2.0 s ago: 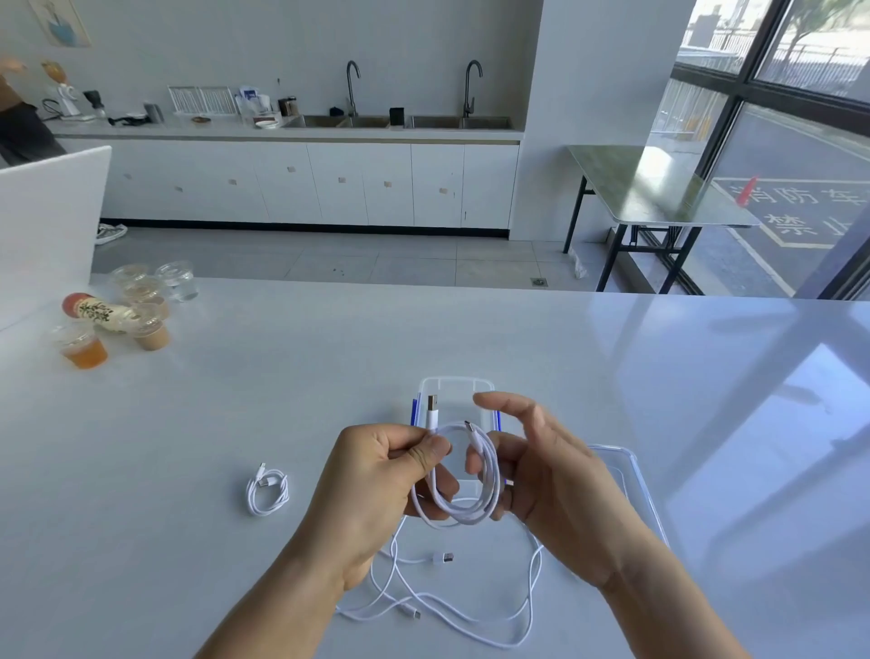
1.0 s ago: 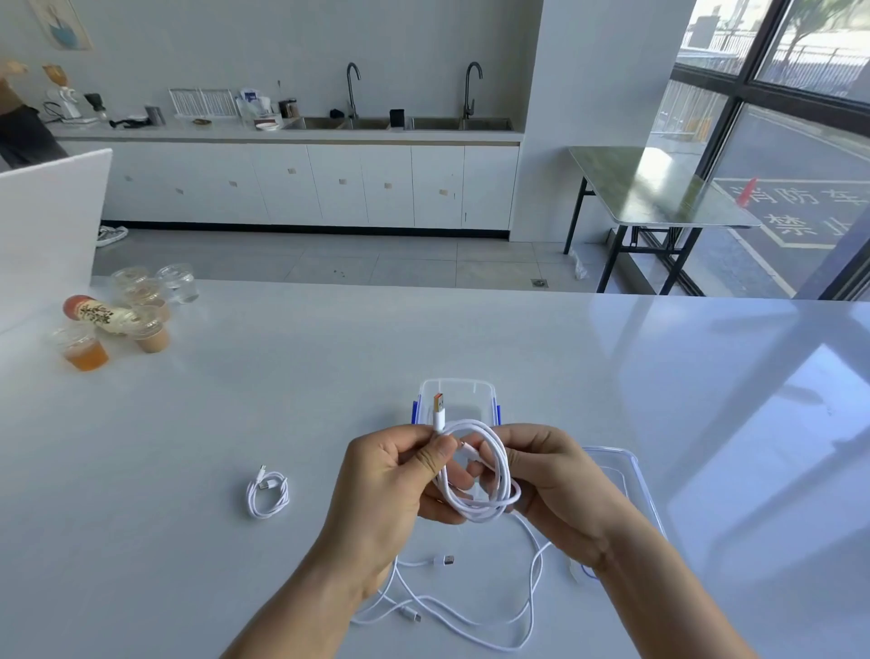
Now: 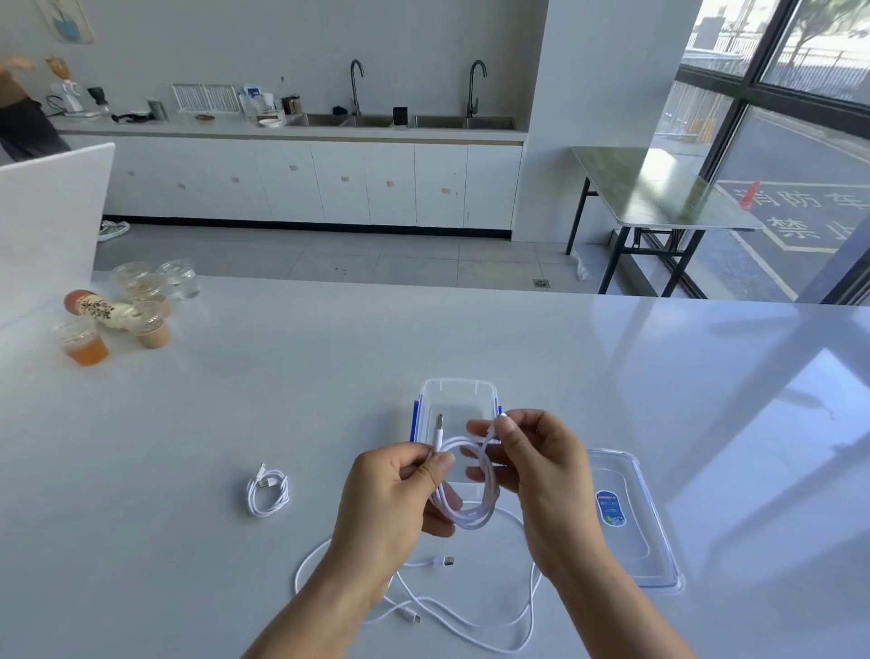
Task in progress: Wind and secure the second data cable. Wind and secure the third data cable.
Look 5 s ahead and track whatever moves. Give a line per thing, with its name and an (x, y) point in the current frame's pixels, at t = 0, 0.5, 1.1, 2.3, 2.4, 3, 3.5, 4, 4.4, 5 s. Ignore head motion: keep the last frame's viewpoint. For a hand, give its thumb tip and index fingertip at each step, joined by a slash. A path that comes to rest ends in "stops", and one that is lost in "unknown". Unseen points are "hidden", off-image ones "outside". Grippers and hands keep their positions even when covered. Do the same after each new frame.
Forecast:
white data cable: (465, 480) (448, 482) (365, 486) (218, 541) stops
white data cable with orange USB insert: (428, 599) (428, 599) (428, 599) (428, 599) (428, 599) (428, 599) (428, 599) (428, 599) (429, 592) (455, 500)
left hand: (444, 453)/(458, 473) (432, 454)/(445, 468) (339, 485)/(339, 470) (194, 544)/(203, 543) (194, 544)/(201, 549) (182, 553)/(191, 541) (305, 545)/(315, 527) (399, 543)/(408, 529) (405, 545)/(412, 537) (436, 435)/(467, 448)
right hand: (500, 420)/(493, 431) (465, 454)/(464, 437) (393, 482)/(387, 483) (246, 543)/(242, 555) (243, 539)/(239, 544) (261, 530)/(254, 524) (384, 544)/(375, 537) (525, 561)/(537, 576) (538, 584)/(543, 596) (451, 503)/(443, 500)

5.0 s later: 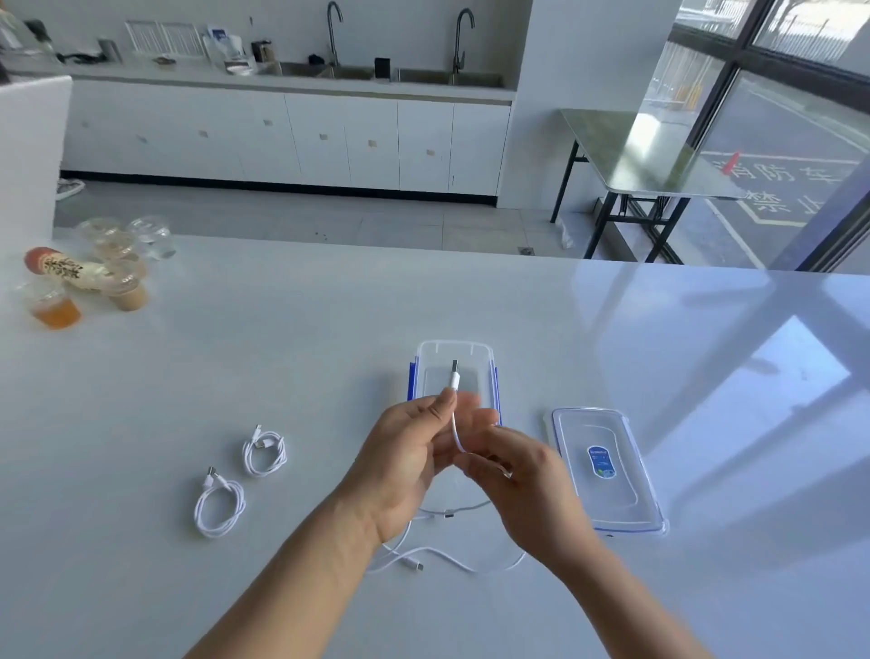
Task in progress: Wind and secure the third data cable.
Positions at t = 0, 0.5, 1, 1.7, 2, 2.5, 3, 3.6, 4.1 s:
white data cable with orange USB insert: (458, 455) (414, 493) (408, 476) (405, 445) (392, 449) (387, 448) (402, 457) (401, 429) (429, 477)
left hand: (448, 389)/(476, 403) (393, 374)/(425, 395) (413, 418)/(435, 443) (289, 352)/(376, 383) (224, 335)/(298, 379) (216, 338)/(284, 376) (356, 372)/(422, 455) (281, 334)/(425, 360) (401, 371)/(481, 485)
right hand: (461, 456)/(454, 453) (437, 507)/(449, 522) (406, 397)/(409, 403) (414, 501)/(414, 492) (463, 489)/(463, 496) (454, 446)/(479, 465) (406, 347)/(425, 384) (434, 483)/(443, 499) (407, 406)/(427, 418)

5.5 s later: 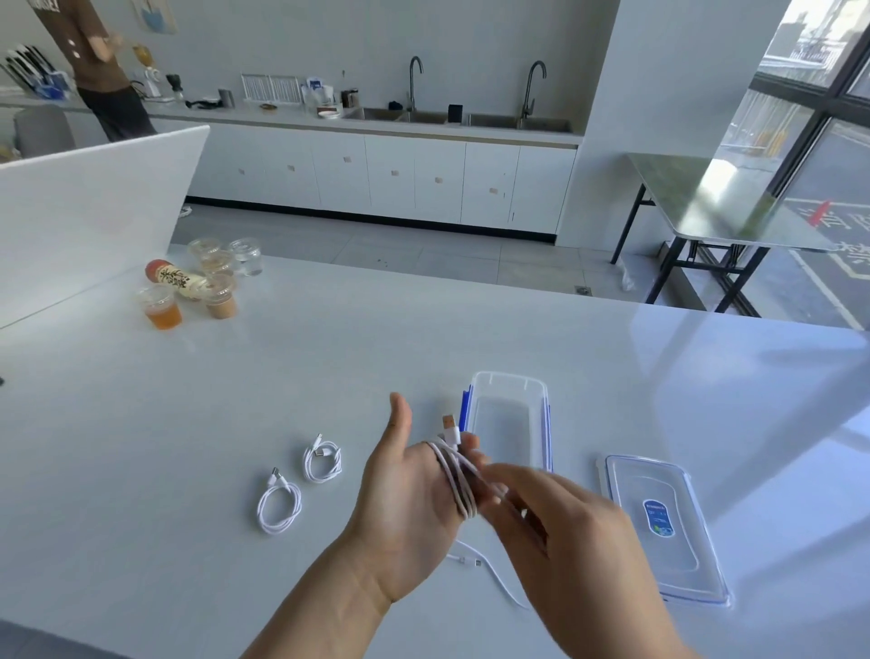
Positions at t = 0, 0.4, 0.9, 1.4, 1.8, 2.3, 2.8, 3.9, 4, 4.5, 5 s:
white data cable with orange USB insert: (458, 476) (457, 474) (507, 517) (469, 447) (470, 433) (489, 448) (499, 459) (524, 449) (528, 442) (573, 409) (544, 422)
left hand: (405, 389)/(480, 446) (386, 378)/(487, 428) (485, 403)/(567, 511) (400, 372)/(496, 396) (398, 354)/(495, 372) (509, 437)/(513, 417) (537, 455)/(539, 441) (478, 327)/(613, 434) (482, 317)/(607, 440) (534, 413)/(534, 401) (530, 423)/(539, 434)
right hand: (490, 513)/(479, 487) (493, 546)/(493, 557) (492, 422)/(481, 418) (505, 491)/(495, 474) (522, 513)/(524, 510) (513, 446)/(523, 453) (518, 457)/(530, 446) (555, 455)/(574, 448) (559, 455)/(581, 451) (592, 411)/(616, 425) (578, 422)/(568, 412)

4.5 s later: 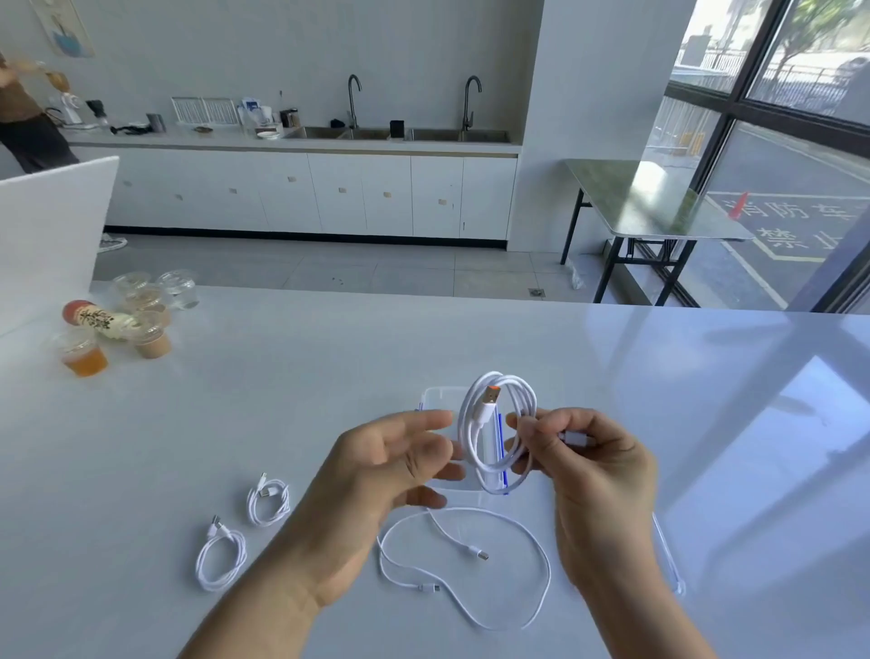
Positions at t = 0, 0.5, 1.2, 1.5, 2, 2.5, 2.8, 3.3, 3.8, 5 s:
white data cable with orange USB insert: (495, 429) (468, 445) (456, 412) (463, 425) (491, 459) (486, 464) (489, 463) (482, 449) (488, 461) (487, 480)
left hand: (449, 441)/(458, 424) (451, 449)/(465, 458) (434, 421)/(453, 429) (441, 432)/(458, 440) (471, 451)/(490, 455) (465, 458)/(477, 472) (466, 455)/(482, 470) (468, 452)/(482, 465) (470, 454)/(487, 468) (465, 468)/(480, 485)
right hand: (515, 428)/(534, 442) (501, 442)/(493, 431) (532, 441)/(537, 414) (540, 451)/(543, 418) (486, 475)/(475, 464) (534, 423)/(502, 407) (508, 448)/(506, 428) (557, 430)/(558, 422) (518, 428)/(490, 447) (508, 452)/(515, 450)

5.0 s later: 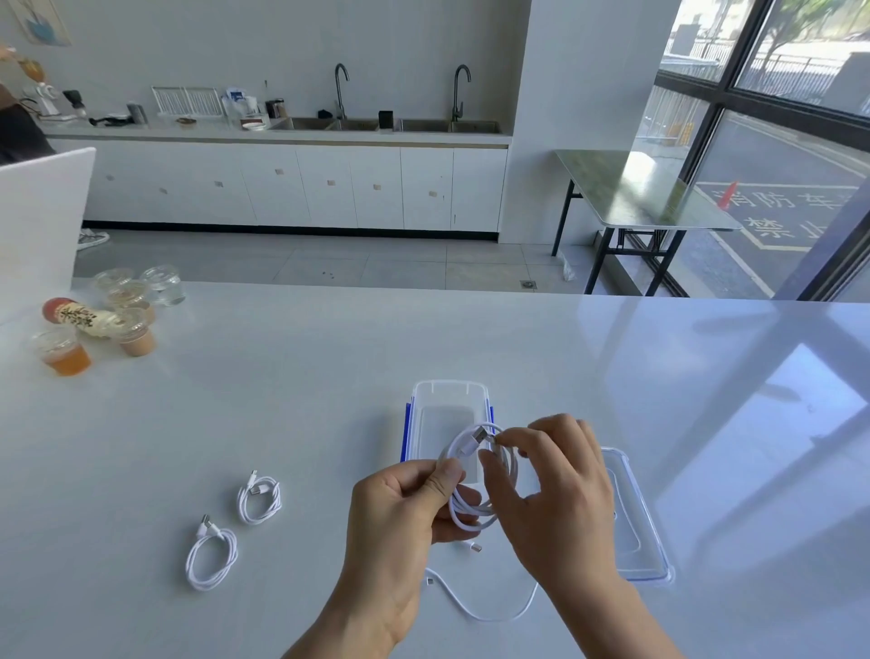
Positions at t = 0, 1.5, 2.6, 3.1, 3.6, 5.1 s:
white data cable with orange USB insert: (477, 474) (471, 487) (482, 510) (474, 514) (457, 499) (463, 522)
left hand: (455, 463)/(470, 479) (452, 467)/(469, 492) (458, 480)/(471, 509) (451, 484)/(466, 508) (432, 490)/(450, 502) (442, 496)/(463, 495)
right hand: (498, 445)/(505, 444) (488, 439)/(485, 429) (476, 469)/(464, 496) (478, 472)/(452, 485) (472, 492)/(470, 508) (464, 490)/(459, 503)

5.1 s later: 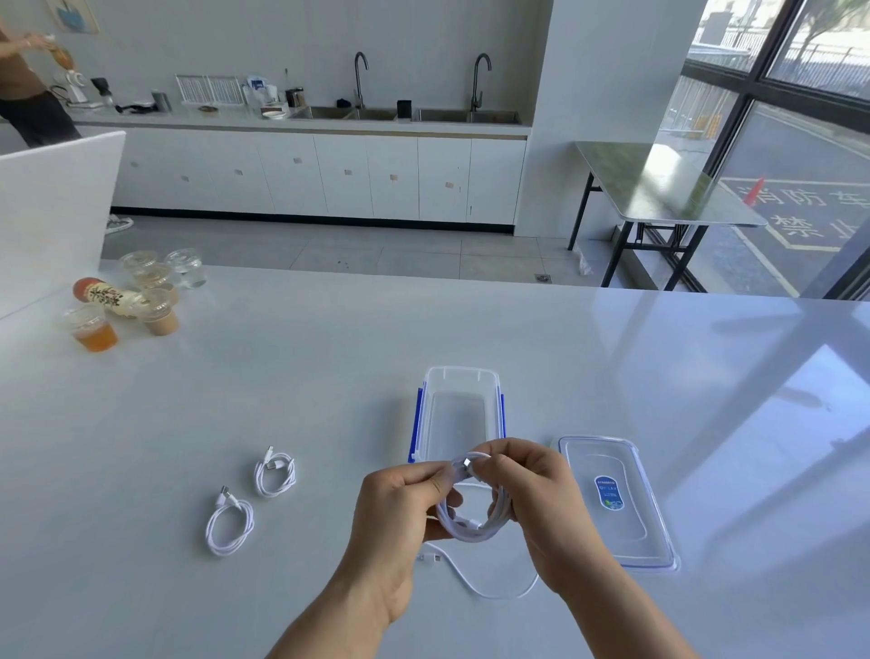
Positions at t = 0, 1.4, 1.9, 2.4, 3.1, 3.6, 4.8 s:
white data cable with orange USB insert: (472, 496) (446, 468) (453, 476) (453, 483) (460, 483) (464, 467) (467, 476)
left hand: (452, 470)/(472, 471) (422, 437)/(449, 448) (432, 442)/(462, 450) (436, 449)/(453, 433) (454, 445)/(469, 441) (451, 443)/(455, 423) (449, 464)/(454, 440)
right hand: (473, 465)/(468, 478) (457, 457)/(459, 449) (445, 457)/(454, 460) (461, 452)/(474, 461) (489, 451)/(487, 459) (490, 421)/(493, 412) (489, 431)/(494, 416)

